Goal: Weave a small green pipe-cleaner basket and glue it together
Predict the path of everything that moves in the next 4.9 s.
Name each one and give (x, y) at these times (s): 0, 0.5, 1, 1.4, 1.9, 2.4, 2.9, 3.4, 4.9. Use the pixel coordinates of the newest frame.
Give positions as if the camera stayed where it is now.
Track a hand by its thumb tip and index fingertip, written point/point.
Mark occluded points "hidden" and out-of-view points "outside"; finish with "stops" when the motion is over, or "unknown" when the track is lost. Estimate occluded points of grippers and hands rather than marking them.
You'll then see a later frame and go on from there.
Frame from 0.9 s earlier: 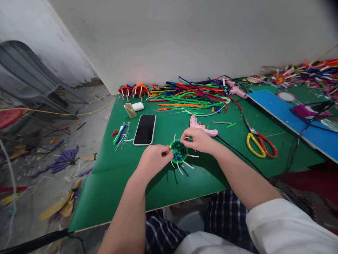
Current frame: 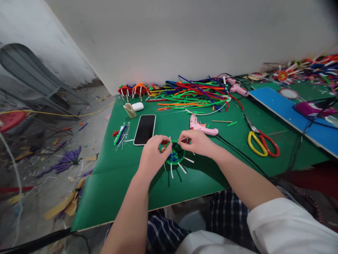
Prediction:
green woven pipe-cleaner basket: (175, 153) (175, 154) (175, 154) (175, 153) (174, 154) (176, 143) (176, 148) (166, 140) (162, 138)
pink hot glue gun: (200, 126) (200, 126) (200, 126) (200, 126) (200, 126) (200, 126) (200, 126) (196, 126) (182, 143)
left hand: (170, 144)/(170, 143) (169, 144)/(170, 144) (169, 144)/(170, 144) (169, 145)/(170, 144) (169, 145)/(171, 145) (160, 145)/(160, 146) (169, 149)/(160, 157) (159, 143)/(155, 155) (155, 142)/(153, 153)
right hand: (182, 143)/(181, 145) (180, 144)/(181, 145) (181, 144)/(181, 145) (180, 144)/(181, 145) (179, 143)/(180, 145) (185, 135)/(185, 136) (181, 139)/(181, 141) (199, 130)/(199, 125) (189, 150)/(196, 153)

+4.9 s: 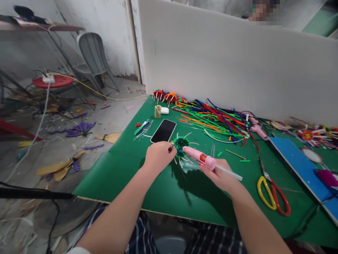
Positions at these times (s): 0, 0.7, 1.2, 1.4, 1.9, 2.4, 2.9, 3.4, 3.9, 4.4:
right hand: (202, 167)/(207, 173) (198, 166)/(205, 172) (198, 166)/(204, 170) (198, 167)/(204, 170) (198, 166)/(204, 170) (199, 165)/(203, 169) (200, 166)/(199, 167) (199, 165)/(206, 171) (199, 166)/(201, 169) (200, 165)/(206, 171)

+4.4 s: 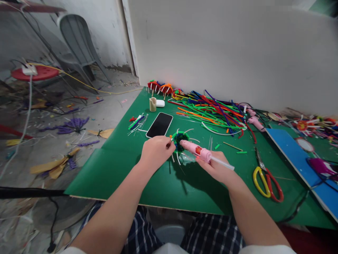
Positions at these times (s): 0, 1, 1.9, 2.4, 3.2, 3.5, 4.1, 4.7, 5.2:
green woven pipe-cleaner basket: (180, 140) (180, 141) (181, 138) (177, 135) (179, 135) (180, 136) (183, 139) (191, 147) (191, 148)
pink hot glue gun: (198, 150) (200, 150) (266, 133) (230, 142) (256, 151) stops
thin wooden stick: (232, 147) (232, 147) hidden hidden hidden hidden (251, 145) (228, 147) (229, 144)
left hand: (171, 142)/(166, 151) (171, 143)/(165, 151) (172, 140)/(163, 149) (169, 137)/(161, 147) (172, 138)/(163, 147) (172, 139)/(163, 147) (176, 142)/(166, 149) (184, 147)/(174, 155) (184, 148)/(174, 154)
right hand: (198, 159)/(204, 164) (197, 159)/(203, 164) (246, 141)/(235, 138) (220, 151)/(224, 146) (243, 147)/(239, 146) (241, 146)/(239, 146) (258, 151)/(254, 150) (233, 151)/(229, 145) (234, 145)/(232, 138)

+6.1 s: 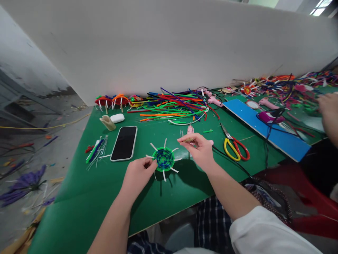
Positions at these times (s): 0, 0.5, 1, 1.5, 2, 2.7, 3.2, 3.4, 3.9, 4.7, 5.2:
thin wooden stick: (187, 138) (190, 134) (191, 135) (193, 130) (165, 148) stops
right hand: (183, 143)/(182, 141) (188, 137)/(189, 132) (192, 133)/(191, 130) (192, 131)/(188, 135) (162, 153)/(167, 157) (163, 158)/(163, 159) (163, 158)/(164, 160) (163, 159)/(163, 161) (164, 159)/(164, 162) stops

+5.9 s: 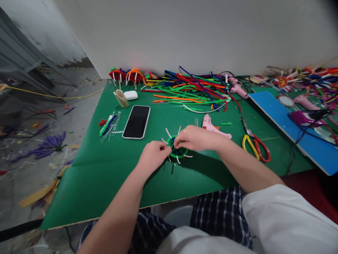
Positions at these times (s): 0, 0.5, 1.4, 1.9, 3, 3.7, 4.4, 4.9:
right hand: (180, 146)/(176, 150) (180, 145)/(176, 148) (180, 144)/(176, 141) (179, 144)/(178, 147) stops

